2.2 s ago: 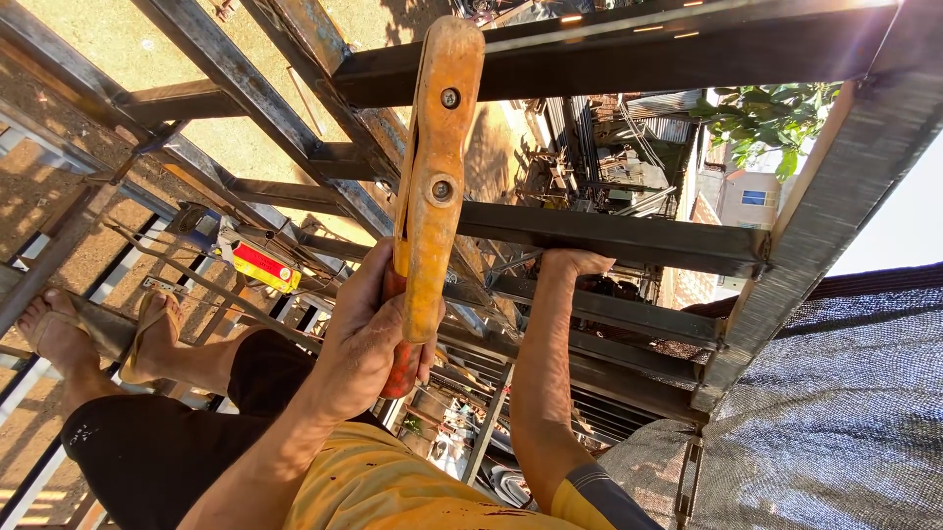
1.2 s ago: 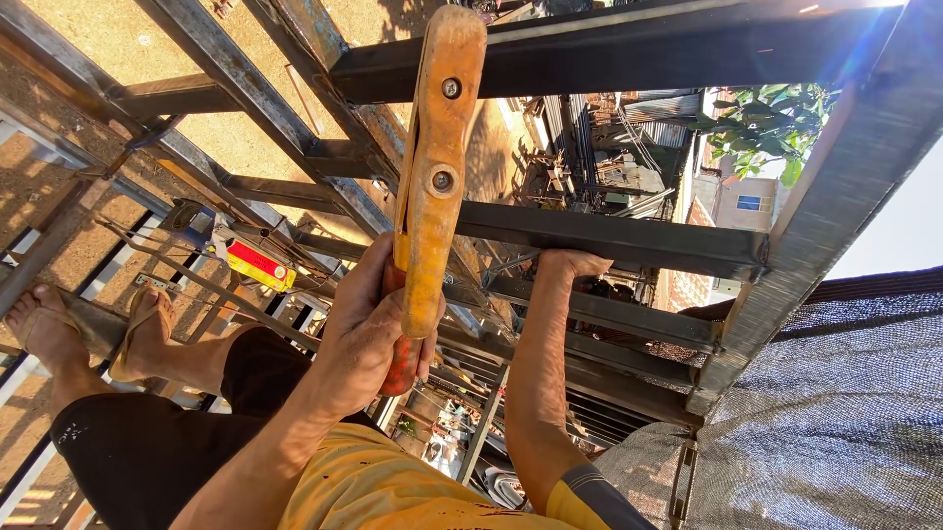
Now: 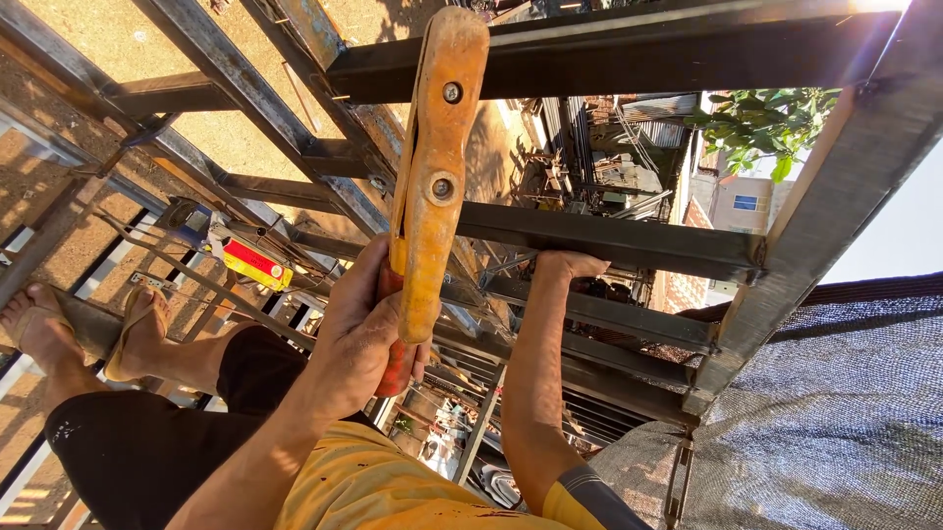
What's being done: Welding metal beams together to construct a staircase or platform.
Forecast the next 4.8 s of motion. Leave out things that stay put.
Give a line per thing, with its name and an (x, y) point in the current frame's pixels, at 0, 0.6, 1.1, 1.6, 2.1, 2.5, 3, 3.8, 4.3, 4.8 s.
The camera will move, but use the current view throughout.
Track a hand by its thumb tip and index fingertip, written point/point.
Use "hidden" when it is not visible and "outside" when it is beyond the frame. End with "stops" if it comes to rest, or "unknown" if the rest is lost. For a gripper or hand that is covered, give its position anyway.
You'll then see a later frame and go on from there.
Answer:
left hand: (410, 289)/(432, 252) (407, 290)/(432, 264) (400, 288)/(422, 256) (392, 303)/(430, 256) (410, 286)/(432, 253) (397, 297)/(429, 261) (406, 290)/(430, 262) (400, 285)/(427, 262) (393, 289)/(421, 262) (405, 287)/(426, 261)
right hand: (607, 235)/(600, 220) (612, 233)/(598, 220) (586, 211)/(573, 220) (601, 226)/(600, 219) (603, 230)/(600, 219) (602, 225)/(595, 215) (608, 224)/(601, 213) (606, 214)/(597, 203) stops

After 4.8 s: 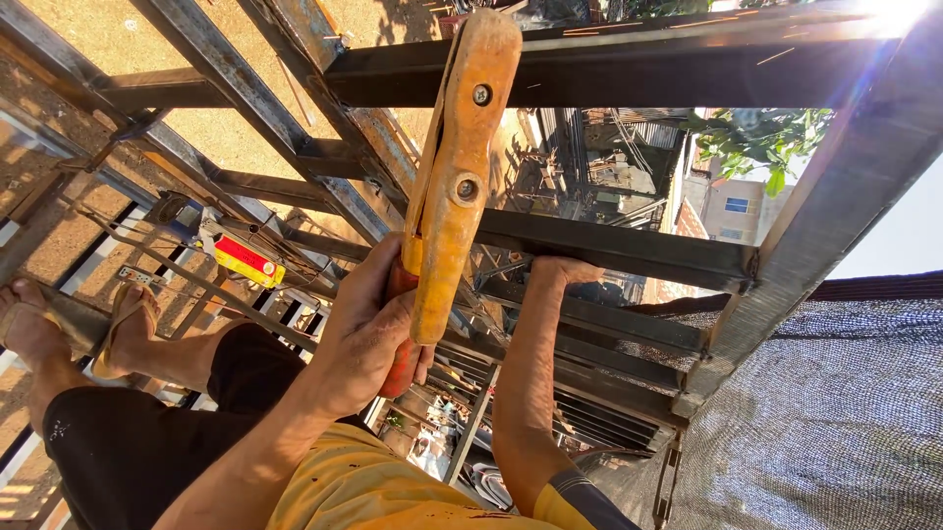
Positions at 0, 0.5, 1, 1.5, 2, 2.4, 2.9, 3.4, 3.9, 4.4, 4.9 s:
yellow welding electrode holder: (451, 203) (451, 203) (452, 198) (460, 202) (450, 199) (456, 201) (473, 203) stops
left hand: (424, 288)/(441, 265) (422, 288)/(444, 260) (422, 287)/(443, 264) (427, 287)/(451, 268) (423, 292)/(446, 262) (426, 291)/(451, 263) (434, 293)/(459, 261) (436, 289)/(458, 258) (437, 287)/(459, 265) (437, 286)/(460, 272) (433, 287)/(456, 264)
right hand: (598, 236)/(593, 227) (594, 238)/(592, 229) (601, 246)/(598, 232) (602, 241)/(597, 226) (601, 233)/(592, 226) (603, 243)/(598, 231) (603, 246)/(600, 235) (602, 247)/(598, 237) (607, 253)/(605, 241) (604, 247)/(597, 237) (607, 254)/(601, 241)

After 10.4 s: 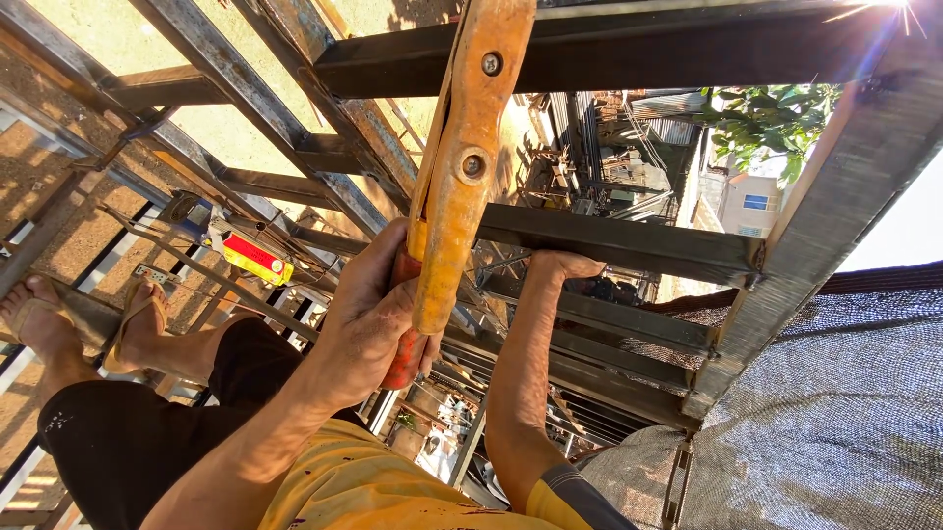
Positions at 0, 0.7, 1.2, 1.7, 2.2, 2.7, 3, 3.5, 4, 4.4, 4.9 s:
yellow welding electrode holder: (457, 184) (450, 177) (456, 181) (445, 180) (454, 182) (443, 179) (449, 187) (432, 180) (450, 183) (432, 177) (449, 181)
left hand: (418, 283)/(452, 250) (420, 276)/(447, 252) (420, 279)/(449, 254) (421, 276)/(446, 256) (421, 275)/(447, 247) (405, 285)/(440, 246) (413, 281)/(445, 250) (405, 278)/(433, 255) (415, 281)/(445, 247) (412, 274)/(433, 251) (413, 279)/(444, 244)
right hand: (604, 233)/(597, 220) (603, 225)/(597, 213) (603, 223)/(596, 213) (599, 220)/(590, 212) (597, 229)/(593, 214) (590, 225)/(587, 214) (590, 223)/(586, 213) (591, 222)/(589, 212) (594, 230)/(592, 213) (588, 218)/(583, 211) (592, 228)/(588, 211)

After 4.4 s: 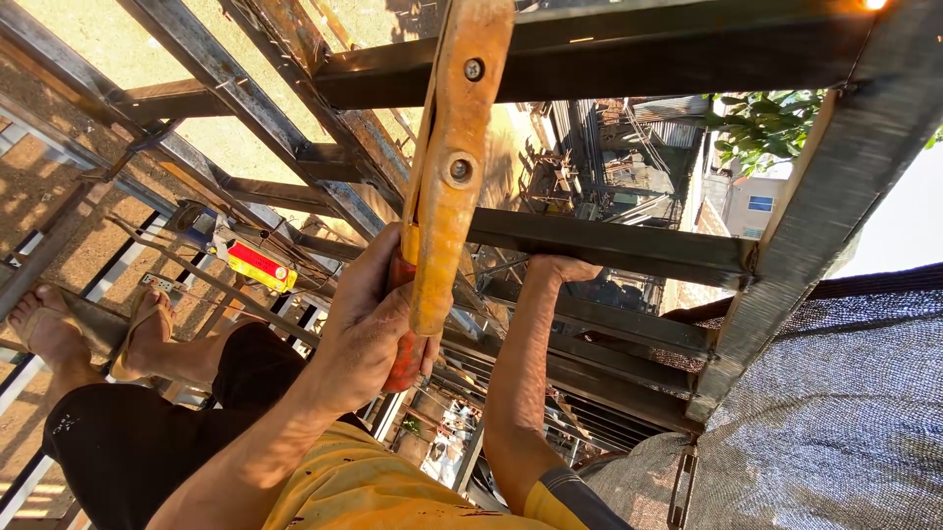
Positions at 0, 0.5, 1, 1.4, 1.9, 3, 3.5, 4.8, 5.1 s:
yellow welding electrode holder: (446, 187) (464, 191) (456, 191) (458, 190) (462, 187) (225, 330) (171, 381) (300, 278) (341, 279)
left hand: (425, 281)/(446, 259) (426, 287)/(457, 253) (428, 284)/(451, 258) (428, 287)/(456, 252) (441, 283)/(460, 259) (279, 379)/(256, 356) (249, 407)/(226, 380) (308, 367)/(265, 349) (334, 367)/(297, 324)

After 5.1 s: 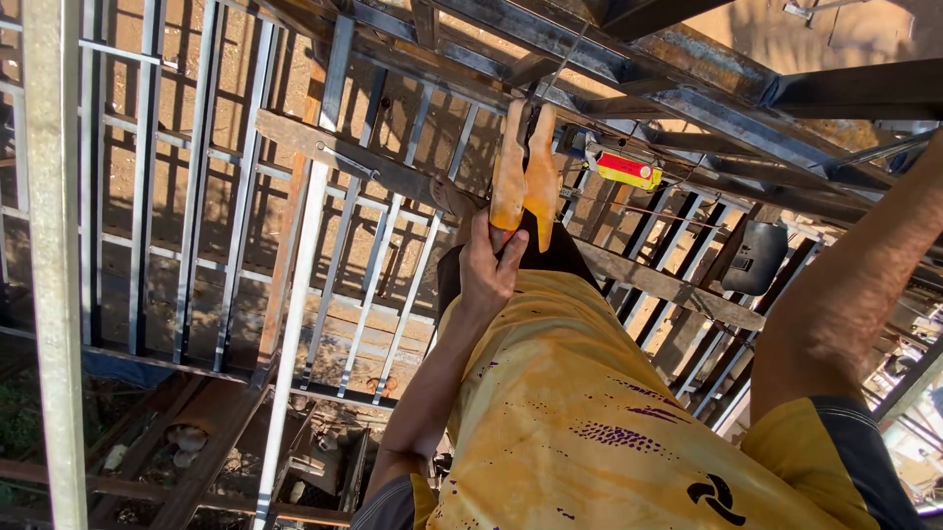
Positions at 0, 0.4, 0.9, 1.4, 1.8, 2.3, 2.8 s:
yellow welding electrode holder: (520, 174) (511, 177) (457, 213) (435, 222) (382, 250) (338, 300) (350, 293)
bundle of welding rods: hidden hidden (765, 217) (630, 172) (494, 198) (503, 141) (500, 109)
left hand: (520, 233)/(502, 208) (512, 234)/(495, 215) (467, 257)/(461, 239) (455, 261)/(448, 252) (408, 276)/(406, 266) (364, 314)/(364, 305) (379, 307)/(375, 299)

